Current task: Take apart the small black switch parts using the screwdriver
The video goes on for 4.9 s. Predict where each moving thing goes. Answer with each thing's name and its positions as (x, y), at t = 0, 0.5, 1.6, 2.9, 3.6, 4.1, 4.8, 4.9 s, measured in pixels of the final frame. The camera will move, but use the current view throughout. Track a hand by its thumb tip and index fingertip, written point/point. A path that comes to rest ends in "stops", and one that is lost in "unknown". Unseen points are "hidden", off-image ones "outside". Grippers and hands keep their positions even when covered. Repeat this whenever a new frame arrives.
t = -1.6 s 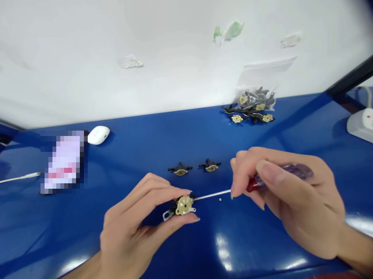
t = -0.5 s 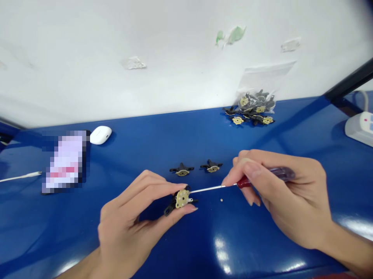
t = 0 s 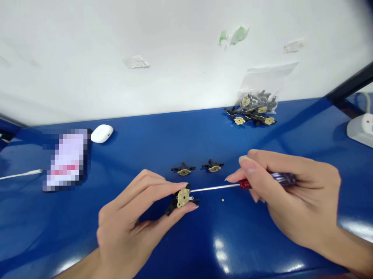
screwdriver with purple and red handle: (245, 184) (237, 178) (235, 175) (242, 183) (240, 179) (239, 178) (242, 175) (244, 175)
left hand: (186, 199)/(190, 191) (189, 205)/(194, 199) (186, 199)/(185, 190) (189, 201)/(189, 192) (190, 203)/(188, 194) (187, 199)/(188, 192) stops
right hand: (236, 163)/(236, 194) (224, 162)/(244, 202) (234, 170)/(237, 157) (244, 178)/(232, 164) (232, 163)/(223, 158) (233, 171)/(232, 168) (233, 168)/(232, 163) (236, 167)/(235, 163)

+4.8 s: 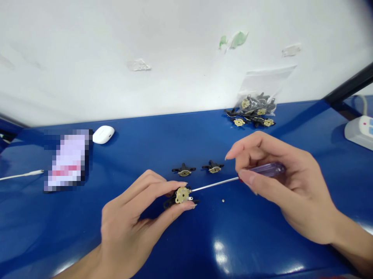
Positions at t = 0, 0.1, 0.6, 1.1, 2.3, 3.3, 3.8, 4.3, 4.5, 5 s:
screwdriver with purple and red handle: (242, 176) (244, 175) (265, 171) (230, 218) (253, 184) (249, 178) (253, 186) (239, 230) (239, 236) (248, 204)
small black switch body: (175, 199) (175, 199) (179, 208) (182, 215) (187, 220) (185, 220) (185, 216) (190, 234) (190, 238) (197, 233)
round yellowish switch cover plate: (182, 195) (182, 195) (186, 205) (190, 212) (195, 217) (194, 217) (193, 213) (202, 241) (206, 247) (218, 223)
tiny screw: hidden hidden hidden (199, 209) (223, 187) (226, 198) stops
left hand: (190, 200)/(188, 192) (190, 200)/(187, 191) (195, 213)/(193, 199) (200, 223)/(200, 208) (203, 231)/(202, 211) (206, 232)/(203, 208) (208, 231)/(204, 206) (221, 269)/(214, 244) (221, 275)/(215, 245) (213, 260)/(216, 231)
right hand: (233, 169)/(232, 164) (236, 168)/(235, 164) (245, 174)/(232, 180) (211, 205)/(207, 214) (229, 193)/(235, 198) (225, 186)/(225, 189) (218, 212)/(223, 206) (212, 254)/(191, 242) (215, 256)/(196, 255) (218, 248)/(210, 218)

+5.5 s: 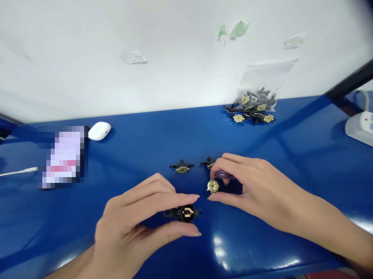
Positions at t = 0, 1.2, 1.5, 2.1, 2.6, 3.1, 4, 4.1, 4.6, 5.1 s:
screwdriver with purple and red handle: (227, 176) (234, 180) (234, 180) (245, 145) (240, 145) (247, 150) stops
small copper contact clip: (188, 212) (189, 209) (189, 208) (188, 207) (188, 207) (190, 211) (194, 214) (193, 212) (201, 205) (217, 176)
left hand: (199, 231)/(202, 201) (198, 225)/(200, 203) (200, 224)/(203, 201) (199, 221)/(201, 197) (198, 221)/(200, 202) (200, 227)/(202, 206) (200, 223)/(197, 210) (201, 222)/(198, 207) (199, 221)/(199, 205) (198, 221)/(199, 205)
right hand: (209, 196)/(216, 186) (218, 181)/(218, 191) (218, 184)/(218, 191) (237, 145)/(230, 141) (237, 146)/(231, 144) (210, 206)/(202, 205) (201, 213)/(195, 215) (201, 212)/(196, 217) (211, 205)/(205, 208) (221, 178)/(224, 187)

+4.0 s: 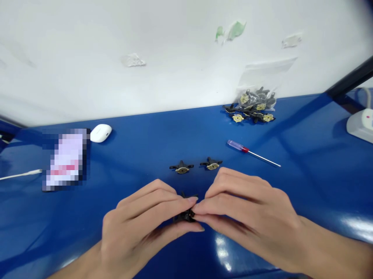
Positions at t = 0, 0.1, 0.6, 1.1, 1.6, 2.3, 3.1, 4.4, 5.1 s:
small copper contact clip: (193, 214) (192, 212) (200, 205) (216, 175) (217, 175) (220, 177) (223, 186) (223, 190) (225, 197)
left hand: (199, 222)/(196, 210) (200, 222)/(197, 207) (198, 220)/(198, 205) (197, 220)/(198, 205) (198, 222)/(201, 207) (198, 225)/(204, 208) (198, 227)/(203, 212) stops
right hand: (200, 213)/(194, 215) (200, 212)/(195, 216) (209, 205)/(204, 208) (220, 178)/(224, 187) (222, 173)/(214, 176) (223, 174)/(223, 180) (225, 189)/(223, 191) (219, 187)/(228, 179) (218, 187)/(227, 182)

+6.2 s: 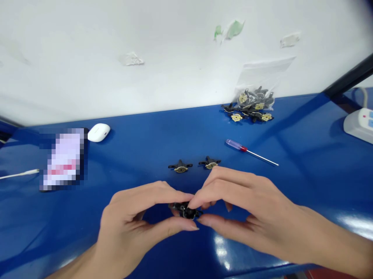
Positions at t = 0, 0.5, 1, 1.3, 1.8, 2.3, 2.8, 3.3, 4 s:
small black switch body: (187, 211) (186, 201) (186, 201) (186, 203) (203, 192) (205, 189) (197, 193) (202, 192) (200, 199)
left hand: (199, 224)/(194, 207) (189, 208)/(192, 197) (190, 212)/(194, 194) (190, 215)/(194, 186) unknown
right hand: (205, 221)/(191, 213) (204, 206)/(196, 200) (205, 202)/(198, 203) (215, 204)/(200, 210) (206, 175)/(181, 209) (215, 165)/(196, 180) (207, 170)/(196, 197) (209, 176)/(197, 200) (205, 182)/(207, 202)

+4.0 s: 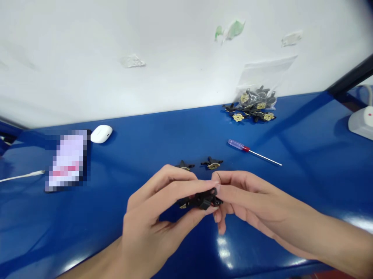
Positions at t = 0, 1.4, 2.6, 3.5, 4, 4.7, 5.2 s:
small black switch body: (204, 200) (186, 179) (187, 180) (189, 182) stops
left hand: (204, 201)/(218, 193) (187, 185)/(191, 177) (188, 186)/(191, 177) (191, 188)/(196, 179) stops
right hand: (209, 183)/(211, 203) (216, 176)/(205, 182) (225, 184)/(214, 182) (215, 188)/(224, 193) (220, 174)/(220, 181) (222, 163)/(236, 186) (231, 163)/(242, 170)

